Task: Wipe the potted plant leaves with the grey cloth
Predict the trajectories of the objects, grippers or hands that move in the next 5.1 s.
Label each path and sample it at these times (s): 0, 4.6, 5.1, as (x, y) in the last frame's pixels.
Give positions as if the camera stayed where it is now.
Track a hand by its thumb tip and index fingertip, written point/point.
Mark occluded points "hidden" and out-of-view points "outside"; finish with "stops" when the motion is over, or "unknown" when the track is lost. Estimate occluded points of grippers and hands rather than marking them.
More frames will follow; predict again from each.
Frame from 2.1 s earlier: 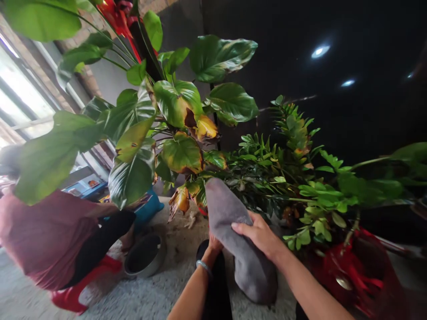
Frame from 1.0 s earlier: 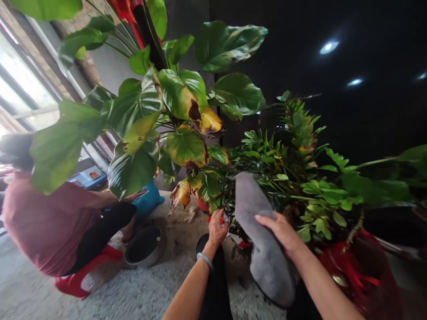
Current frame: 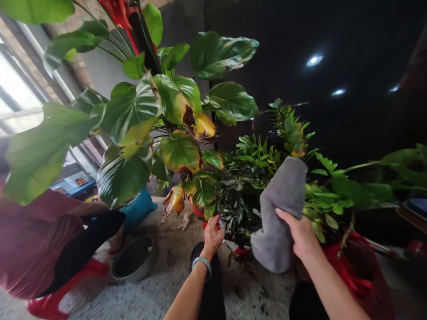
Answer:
grey cloth: (280, 215) (236, 254) (236, 244)
right hand: (275, 211)/(276, 211) (228, 234)/(224, 233) (228, 229)/(225, 227)

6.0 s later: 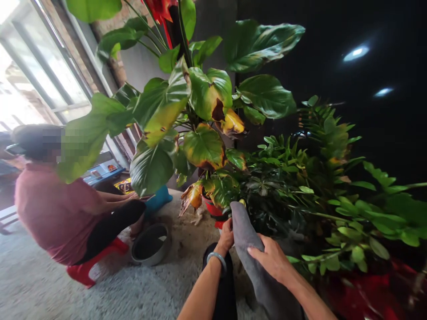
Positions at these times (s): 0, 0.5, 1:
grey cloth: (256, 261) (317, 259) (308, 281)
left hand: (243, 229)/(242, 223) (245, 223)/(243, 216) (259, 225)/(254, 224)
right hand: (251, 248)/(246, 244) (311, 246)/(305, 240) (306, 255)/(302, 252)

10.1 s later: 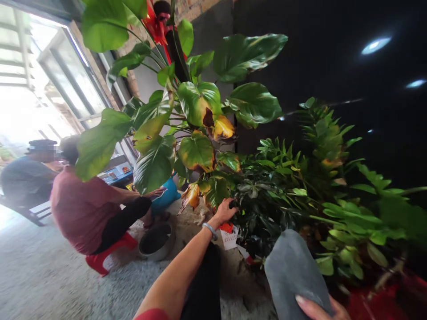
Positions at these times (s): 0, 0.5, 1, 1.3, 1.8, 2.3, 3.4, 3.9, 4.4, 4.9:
grey cloth: hidden (255, 248) (235, 201) (243, 257) (236, 257) (246, 264) (256, 280) (233, 257) (227, 252) (236, 249)
left hand: (237, 208)/(238, 202) (232, 205)/(235, 206) (232, 208)/(231, 209) (230, 213)/(231, 210) (230, 214)/(230, 216) (233, 217)/(232, 215) (232, 219)/(232, 210) (230, 219)/(232, 211) unknown

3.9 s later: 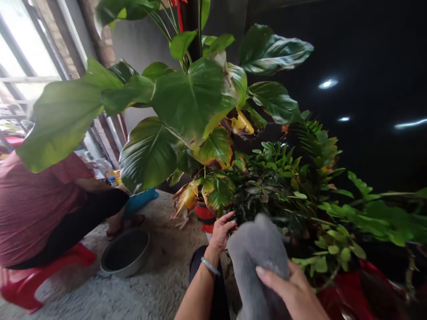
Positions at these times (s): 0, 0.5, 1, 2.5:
grey cloth: (259, 269) (252, 264) (257, 259) (303, 232)
right hand: (259, 259)/(256, 255) (258, 254)/(248, 242) (261, 250)/(245, 233) (305, 229)/(303, 229)

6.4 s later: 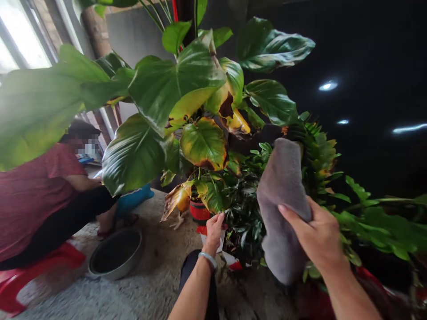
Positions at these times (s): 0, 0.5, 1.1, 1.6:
grey cloth: (283, 209) (270, 249) (325, 249) (319, 284)
right hand: (276, 208)/(275, 203) (266, 236)/(258, 228) (320, 241)/(312, 232) (317, 258)/(312, 254)

